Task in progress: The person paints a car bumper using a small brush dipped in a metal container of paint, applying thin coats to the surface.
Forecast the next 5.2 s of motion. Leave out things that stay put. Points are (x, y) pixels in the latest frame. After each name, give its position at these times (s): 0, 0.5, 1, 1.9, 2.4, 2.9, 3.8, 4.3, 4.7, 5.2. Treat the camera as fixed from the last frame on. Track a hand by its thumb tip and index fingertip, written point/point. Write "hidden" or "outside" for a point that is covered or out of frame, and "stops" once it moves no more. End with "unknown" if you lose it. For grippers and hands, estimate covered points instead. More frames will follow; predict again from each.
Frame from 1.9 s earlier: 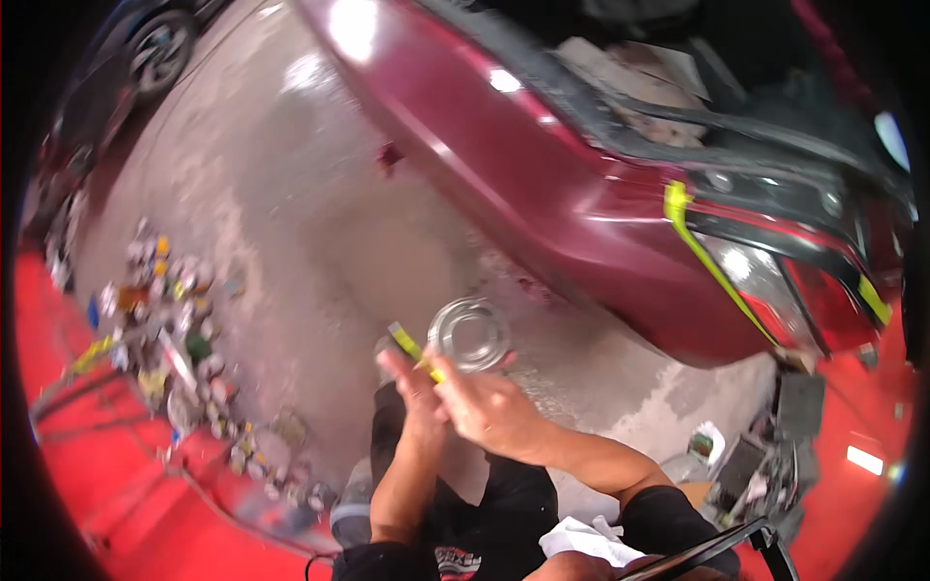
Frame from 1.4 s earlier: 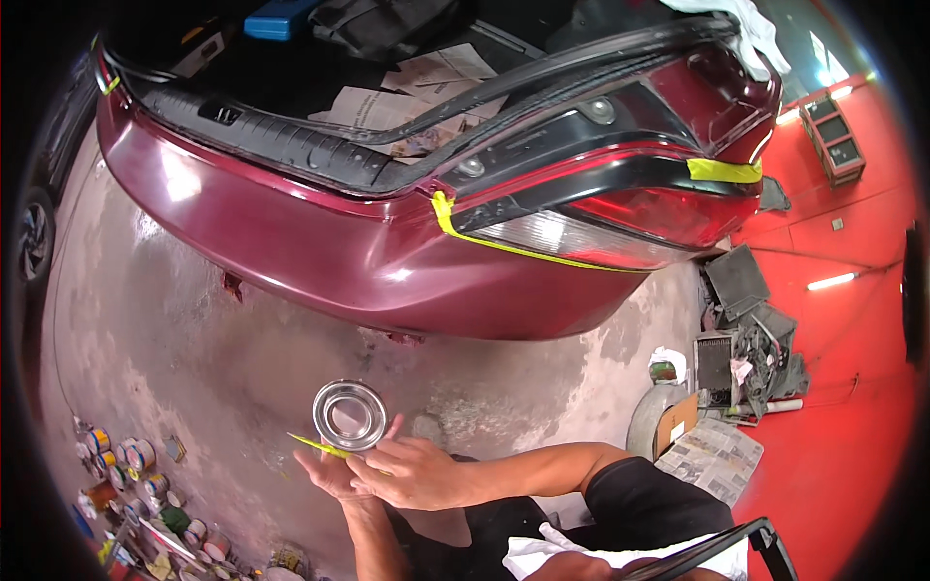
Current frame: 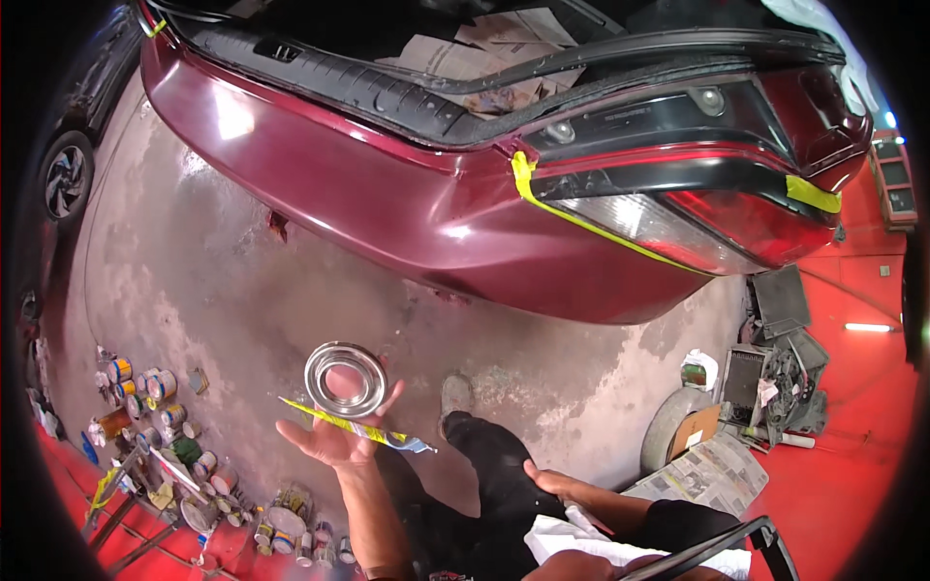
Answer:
small round metal can: (344, 381) (337, 395) (339, 398) (400, 371) (420, 353) (416, 330) (417, 348) (437, 357) (442, 365) (444, 366)
thin brush wrapped in yellow tape and paper: (357, 427) (353, 439) (356, 441) (406, 420) (418, 394) (408, 360) (469, 362) (479, 353) (518, 351) (507, 356)
left hand: (276, 424)/(321, 349) (278, 437)/(314, 368) (277, 443)/(310, 371) (323, 400)/(378, 339) (357, 360)/(412, 328) (364, 329)/(411, 310) (358, 352)/(416, 323) (379, 354)/(437, 328) (380, 360)/(443, 337) unknown
right hand: (522, 463)/(521, 475) (488, 315)/(511, 249) (419, 356)/(419, 295) (519, 426)/(512, 437) (475, 382)/(472, 378) (430, 380)/(410, 381) (460, 364)/(455, 357) (459, 363)/(460, 348) (481, 361)/(482, 351) (474, 371)/(473, 361)

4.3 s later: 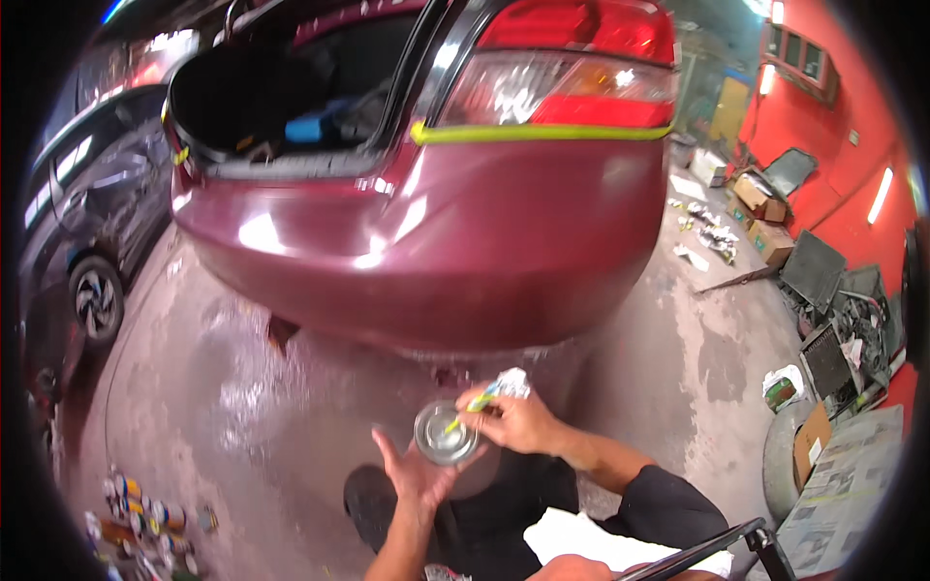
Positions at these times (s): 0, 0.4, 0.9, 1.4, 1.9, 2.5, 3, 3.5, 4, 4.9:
small round metal can: (445, 433) (448, 434) (451, 434) (455, 434) (471, 424) (472, 428) (473, 431) (467, 433) (463, 421) (449, 427)
thin brush wrapped in yellow tape and paper: (485, 398) (529, 375) (516, 384) (536, 367) (546, 377) (542, 384) (539, 391) (524, 387) (536, 368) (592, 140)
right hand: (462, 414)/(461, 400) (486, 400)/(487, 394) (480, 417)/(477, 405) (495, 394)/(491, 386) (501, 401)/(491, 399) (491, 413)/(486, 407) (490, 417)/(486, 411) (494, 413)/(494, 413) (493, 400)/(490, 393) (546, 138)/(544, 138)

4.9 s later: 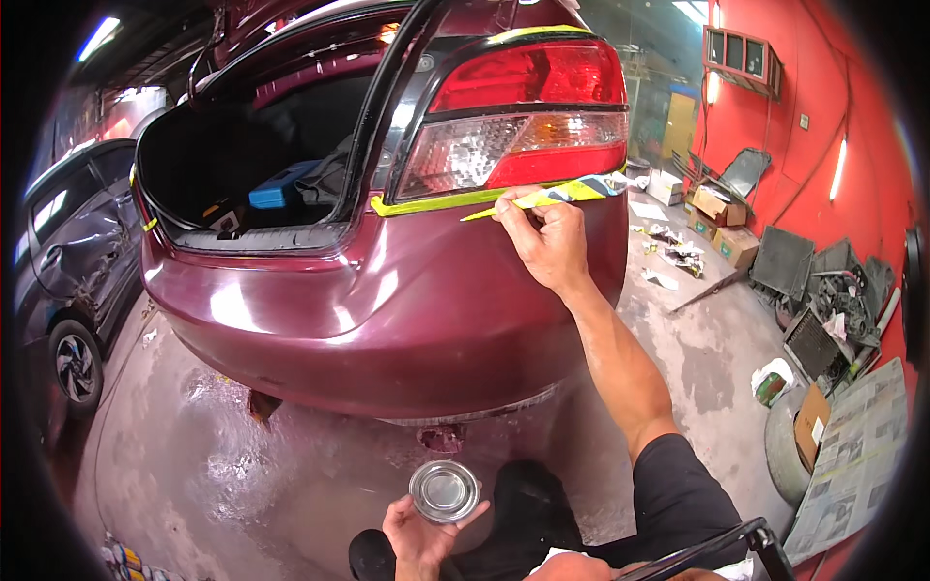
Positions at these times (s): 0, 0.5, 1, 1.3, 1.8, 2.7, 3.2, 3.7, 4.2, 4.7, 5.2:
thin brush wrapped in yellow tape and paper: (546, 196) (549, 194) (549, 193) (547, 193) (547, 192) (544, 195) (546, 193) (536, 203) (529, 204) (537, 198) (542, 199)
right hand: (502, 200)/(499, 201) (500, 199)/(499, 199) (499, 201)/(497, 202) (498, 201)/(496, 202) (500, 199)/(495, 198) (497, 201)/(496, 205) (502, 196)/(497, 196) (483, 212)/(480, 212) (482, 212)/(480, 213) (491, 206)/(488, 206) (493, 205)/(491, 209)

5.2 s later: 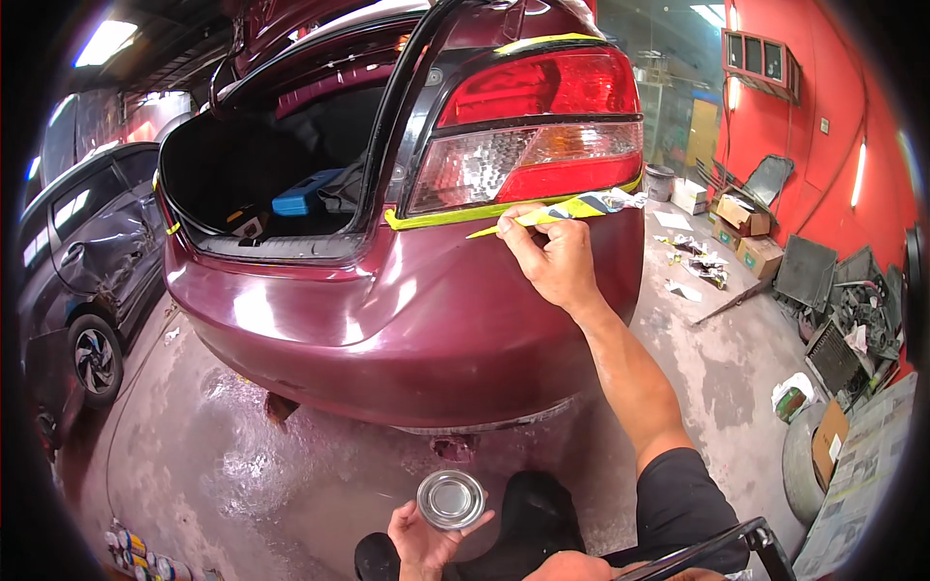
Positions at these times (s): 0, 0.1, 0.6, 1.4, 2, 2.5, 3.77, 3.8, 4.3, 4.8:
small round metal can: (450, 500) (451, 500) (451, 500) (447, 482) (437, 489) (436, 486) (445, 485) (446, 485) (439, 487) hidden
thin brush wrapped in yellow tape and paper: (555, 212) (556, 213) (553, 211) (530, 437) (504, 444) (495, 419) (540, 341) (545, 333) (538, 335) (537, 334)
left hand: (411, 501)/(449, 475) (412, 501)/(450, 475) (411, 501)/(448, 474) (395, 483)/(443, 453) (385, 492)/(431, 462) (383, 487)/(431, 457) (423, 485)/(450, 456) (420, 488)/(449, 459) (406, 490)/(437, 460) unknown
right hand: (506, 218)/(504, 222) (506, 219)/(504, 222) (504, 219)/(503, 221) (479, 470)/(477, 465) (464, 478)/(457, 472) (464, 452)/(455, 453) (506, 355)/(499, 350) (507, 341)/(500, 335) (480, 339)/(480, 339) (477, 340)/(476, 339)

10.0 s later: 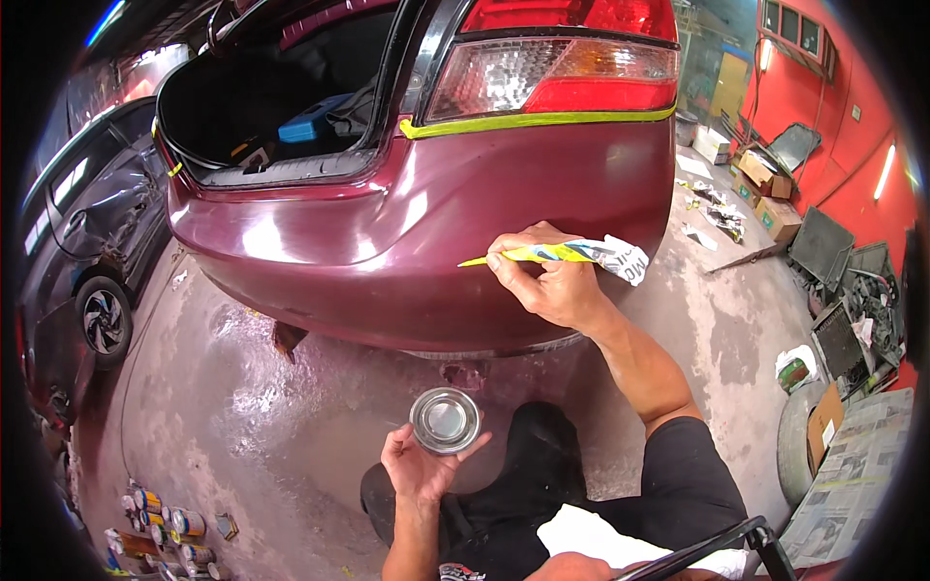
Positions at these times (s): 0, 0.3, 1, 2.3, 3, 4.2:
small round metal can: (445, 420) (446, 419) (451, 416) (464, 407) (449, 409) (432, 424)
thin brush wrapped in yellow tape and paper: (554, 251) (558, 246) (595, 245) (573, 325) (562, 337) (501, 185)
right hand: (492, 260)/(492, 257) (496, 254)/(498, 255) (539, 261)/(536, 252) (513, 376)/(510, 363) (512, 377)/(506, 370) (446, 217)/(455, 212)

